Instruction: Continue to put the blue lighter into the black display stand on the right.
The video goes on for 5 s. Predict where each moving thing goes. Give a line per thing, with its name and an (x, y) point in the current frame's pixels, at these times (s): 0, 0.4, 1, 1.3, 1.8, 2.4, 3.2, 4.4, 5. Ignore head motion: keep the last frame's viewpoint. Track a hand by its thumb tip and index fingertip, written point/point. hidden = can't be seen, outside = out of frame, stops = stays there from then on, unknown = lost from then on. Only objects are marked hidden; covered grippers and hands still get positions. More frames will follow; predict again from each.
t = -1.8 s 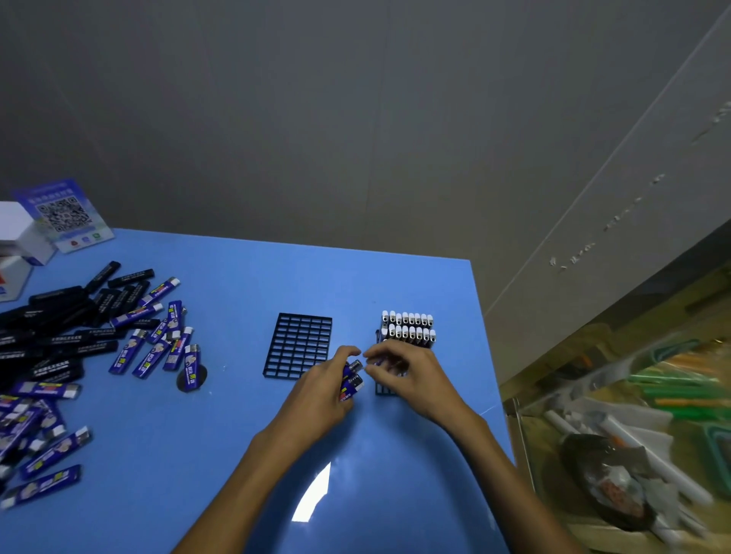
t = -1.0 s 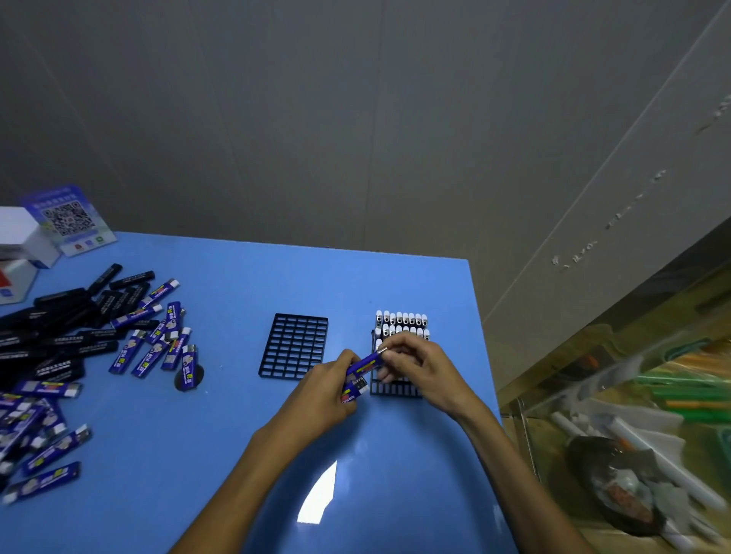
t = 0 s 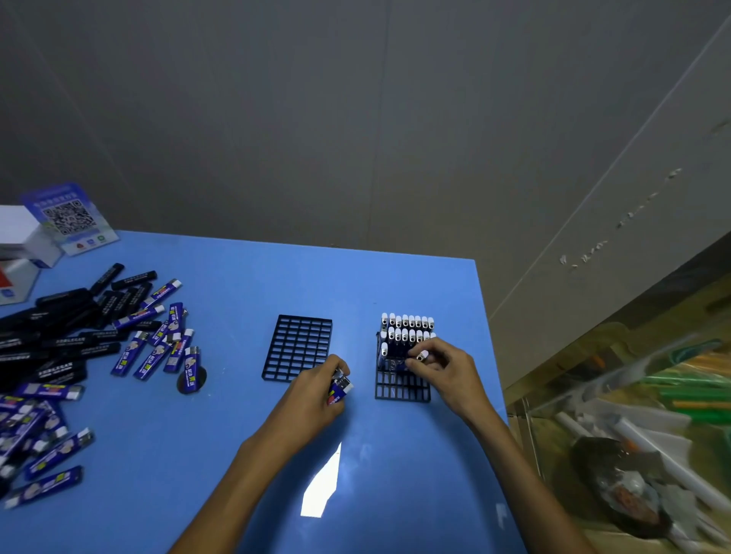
blue lighter: (409, 360) (398, 357) (397, 354) (395, 355) stops
blue lighter: hidden hidden hidden hidden hidden hidden (368, 388) (410, 365) (405, 356)
bunch of blue lighters: (339, 388) (340, 387) (341, 385) (340, 387) (339, 386) (343, 385) (363, 400) (345, 390) (338, 389)
left hand: (338, 398)/(347, 378) (338, 399)/(347, 377) (339, 397)/(347, 374) (338, 398)/(346, 375) (338, 398)/(346, 375) (342, 395)/(350, 372) (369, 404)/(372, 382) (342, 401)/(352, 391) (337, 400)/(347, 388)
right hand: (408, 363)/(412, 359) (402, 363)/(399, 349) (396, 361)/(397, 346) (392, 362)/(395, 349) (386, 360)/(390, 353) (396, 361)/(403, 349) (371, 397)/(371, 386) (414, 370)/(414, 357) (405, 363)/(407, 345)

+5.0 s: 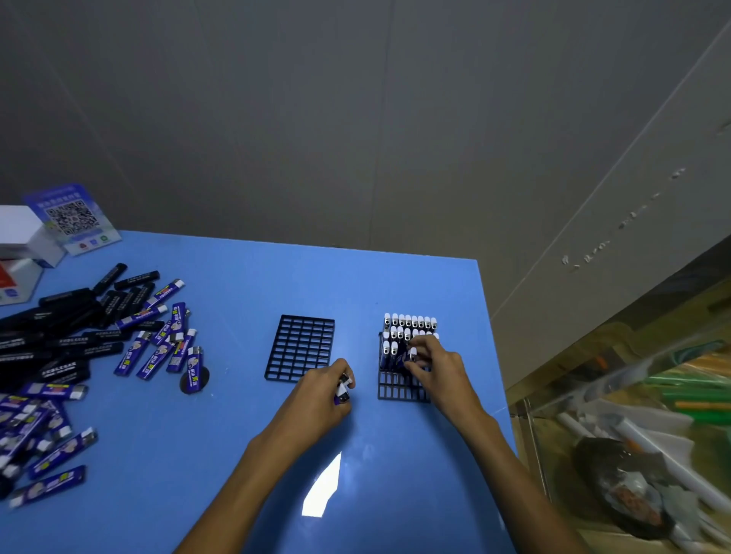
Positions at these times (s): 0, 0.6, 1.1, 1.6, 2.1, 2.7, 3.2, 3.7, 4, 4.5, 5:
blue lighter: hidden hidden hidden hidden (374, 391) (408, 373) (423, 364) (418, 358) (416, 356) (411, 352) (408, 351)
bunch of blue lighters: (342, 390) (339, 388) (339, 389) (352, 390) (371, 403) (358, 406) (354, 394) (348, 386) (345, 388) stops
left hand: (340, 400)/(350, 389) (339, 398)/(348, 387) (339, 398)/(348, 386) (354, 399)/(362, 374) (375, 412)/(383, 371) (361, 410)/(367, 405) (365, 398)/(363, 398) (353, 390)/(354, 386) stops
right hand: (408, 363)/(410, 345) (397, 363)/(401, 352) (396, 359)/(405, 352) (395, 377)/(395, 358) (374, 389)/(372, 389) (429, 359)/(427, 361) (424, 368)/(428, 360) (417, 364)/(418, 354) (413, 365)/(416, 351) (406, 361)/(410, 350) (403, 358)/(408, 346)

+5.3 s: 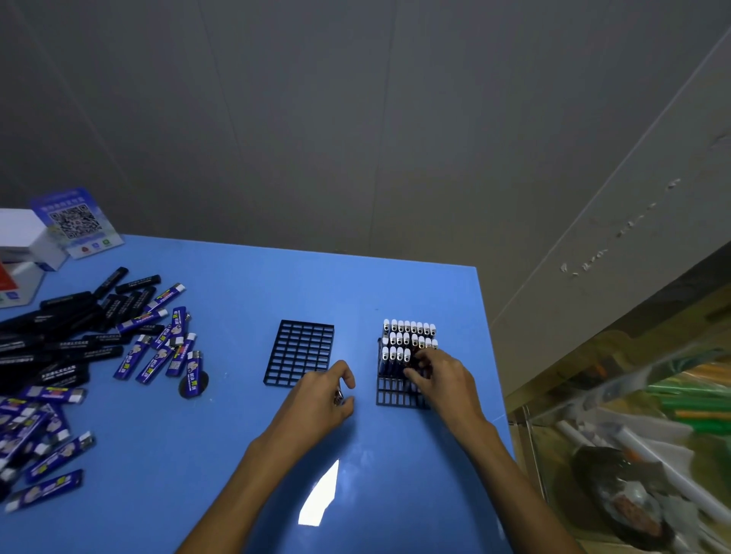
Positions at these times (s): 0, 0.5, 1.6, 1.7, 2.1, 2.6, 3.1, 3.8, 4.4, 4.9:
blue lighter: hidden (364, 401) (403, 388) (418, 380) (425, 379) (422, 369) (419, 367) stops
bunch of blue lighters: (339, 395) (361, 403) hidden hidden hidden hidden hidden hidden hidden hidden
left hand: (351, 395)/(350, 385) (377, 405)/(377, 372) (374, 415)/(379, 383) (371, 414)/(377, 386) (365, 407)/(371, 385) (372, 400)/(352, 389) (345, 393)/(355, 390) (343, 412)/(368, 387) (354, 395)/(366, 384) (362, 388)/(367, 399)
right hand: (407, 368)/(417, 355) (400, 391)/(399, 369) (417, 381)/(417, 379) (422, 381)/(422, 376) (423, 377)/(423, 370) (420, 375)/(421, 361) (416, 374)/(417, 362) (415, 374)/(422, 361) (416, 368)/(428, 356) (418, 370)/(419, 361)

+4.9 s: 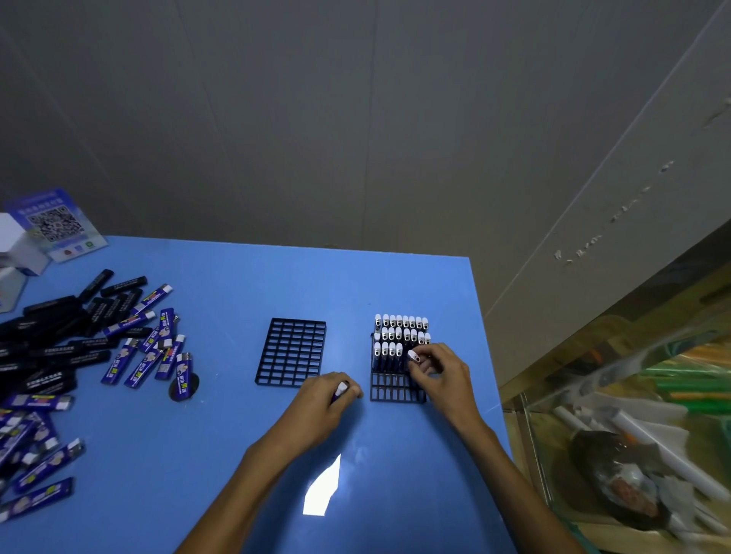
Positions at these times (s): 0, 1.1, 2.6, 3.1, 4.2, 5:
blue lighter: (340, 390) (344, 388) (344, 390) (373, 400) (419, 375) (421, 359)
left hand: (354, 386)/(359, 397) (349, 387)/(351, 396) (348, 387)/(346, 398) (380, 400)/(375, 399) (375, 380)/(367, 356) (364, 375)/(358, 352)
right hand: (411, 365)/(411, 356) (409, 361)/(412, 350) (408, 370)/(415, 358) (382, 405)/(376, 390) (431, 372)/(428, 360) (417, 368)/(412, 353)

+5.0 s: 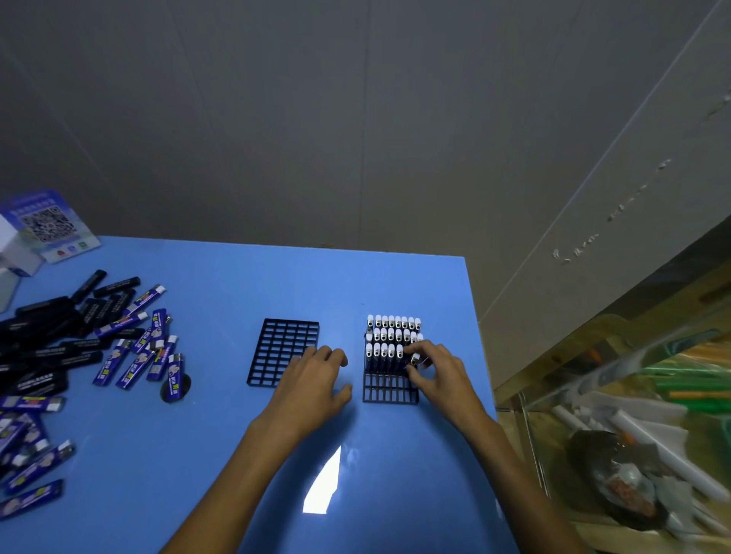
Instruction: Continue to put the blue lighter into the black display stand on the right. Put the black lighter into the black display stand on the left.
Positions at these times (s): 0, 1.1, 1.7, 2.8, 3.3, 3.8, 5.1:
left hand: (355, 376)/(349, 353) (355, 380)/(351, 356) (359, 385)/(353, 358) (118, 425)/(111, 391) outside outside outside/(4, 337)
right hand: (409, 369)/(404, 355) (408, 361)/(407, 347) (408, 365)/(416, 351) (188, 409)/(202, 374) (66, 398)/(89, 363) (49, 384)/(71, 354) (28, 385)/(53, 367)

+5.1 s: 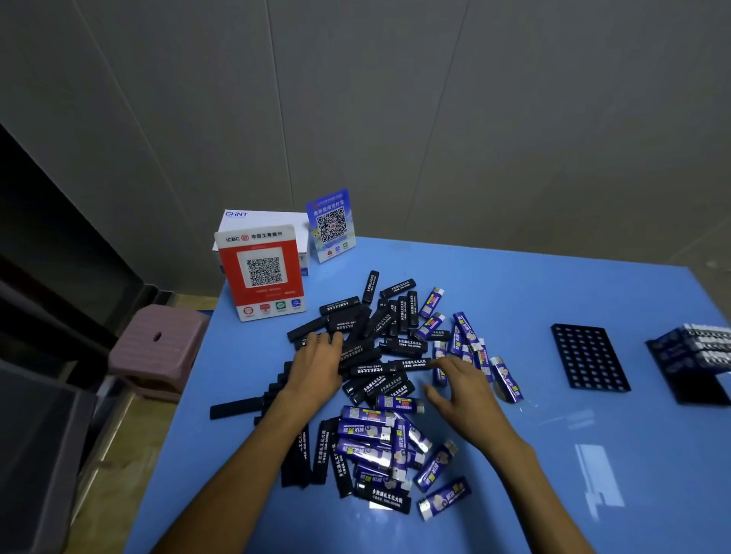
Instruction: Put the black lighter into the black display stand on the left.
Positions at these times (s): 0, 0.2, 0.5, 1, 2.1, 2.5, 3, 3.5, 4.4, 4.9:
bunch of black lighters: hidden hidden (342, 342) (362, 349) (700, 479) (665, 406) (650, 377) (643, 377) (583, 360) (574, 357)
black lighter: hidden hidden hidden hidden (727, 475) (687, 400) (678, 367) (695, 347) (619, 326) (589, 318)
left hand: (337, 370)/(338, 337) (336, 369)/(339, 338) (338, 365)/(337, 338) (359, 370)/(358, 343) (685, 503)/(685, 472) (658, 428)/(655, 399) (649, 397)/(639, 369) (647, 398)/(633, 371) (581, 380)/(579, 358) (572, 377)/(569, 355)
right hand: (425, 385)/(428, 368) (427, 385)/(429, 366) (427, 388)/(429, 369) (454, 399)/(458, 378) outside (730, 443)/(716, 411) (705, 376)/(695, 362) (717, 344)/(706, 345) (625, 327)/(623, 320) (596, 315)/(590, 312)

